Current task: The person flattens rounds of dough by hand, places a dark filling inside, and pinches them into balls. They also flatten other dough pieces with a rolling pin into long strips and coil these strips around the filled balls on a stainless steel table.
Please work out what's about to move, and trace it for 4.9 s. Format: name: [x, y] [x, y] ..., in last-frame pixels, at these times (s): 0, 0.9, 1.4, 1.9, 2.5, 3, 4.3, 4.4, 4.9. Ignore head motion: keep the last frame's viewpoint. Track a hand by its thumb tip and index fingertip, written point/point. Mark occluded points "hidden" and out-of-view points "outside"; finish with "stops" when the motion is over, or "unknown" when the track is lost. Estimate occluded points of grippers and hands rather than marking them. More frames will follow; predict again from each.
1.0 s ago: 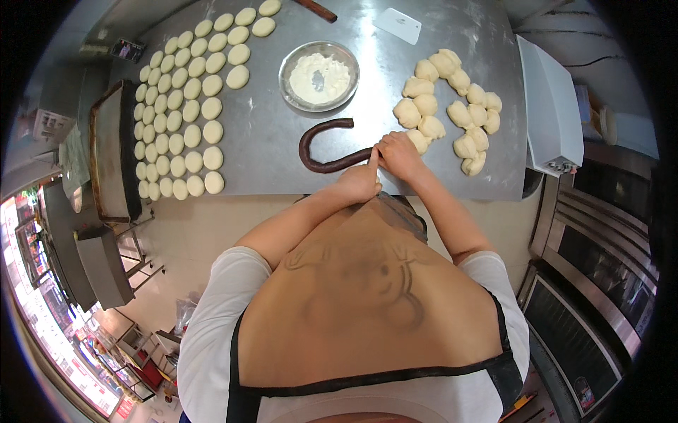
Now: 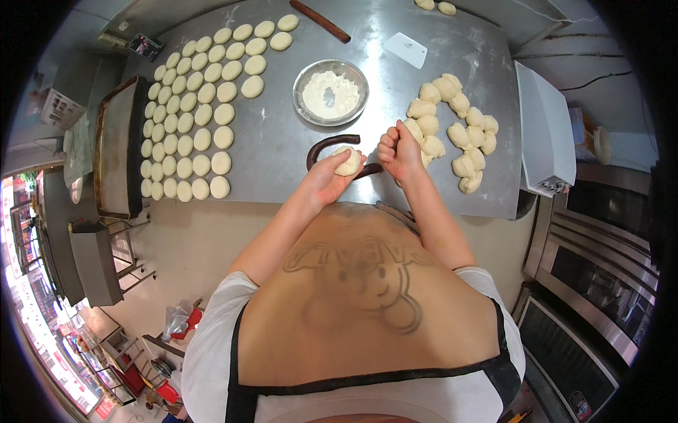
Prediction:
round filled dough bun: [346, 161] [349, 151] [357, 149] [339, 137] [351, 126] [341, 141] [279, 156] [278, 160] [276, 175]
left hand: [344, 146]/[355, 149] [350, 138]/[359, 132] [367, 150]/[372, 134] [339, 139]/[347, 122] [346, 123]/[355, 112] [327, 118]/[351, 115] [296, 155]/[275, 141] [289, 174]/[275, 155] [282, 144]/[260, 128]
right hand: [395, 122]/[388, 131] [359, 156]/[355, 140] [356, 149]/[346, 136] [351, 128]/[336, 123] [352, 113]/[341, 113] [339, 130]/[332, 112] [292, 145]/[290, 117] [311, 134]/[306, 112] [344, 128]/[338, 117]

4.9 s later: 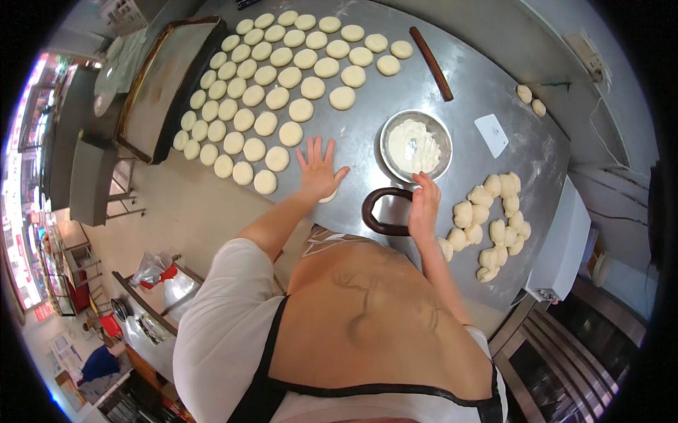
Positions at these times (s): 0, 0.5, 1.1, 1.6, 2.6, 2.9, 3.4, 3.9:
round filled dough bun: [327, 195] [329, 192] [331, 188] [338, 188] [373, 86] stops
unshaped lump of dough: [510, 185] [510, 185] [510, 185] [510, 185] [510, 185] [503, 189] [523, 184] [565, 169]
left hand: [345, 167]/[331, 141] [356, 169]/[340, 141] [334, 197]/[322, 187] [347, 163]/[338, 153] [373, 93]/[363, 76] [354, 171]/[354, 159] [376, 210]/[378, 197] [421, 206]/[422, 200]
right hand: [418, 192]/[416, 177] [423, 199]/[417, 188] [409, 205]/[412, 196] [416, 212]/[418, 205] [482, 204]/[493, 197] [506, 177]/[513, 178] [528, 173]/[534, 179] [582, 173]/[581, 169]

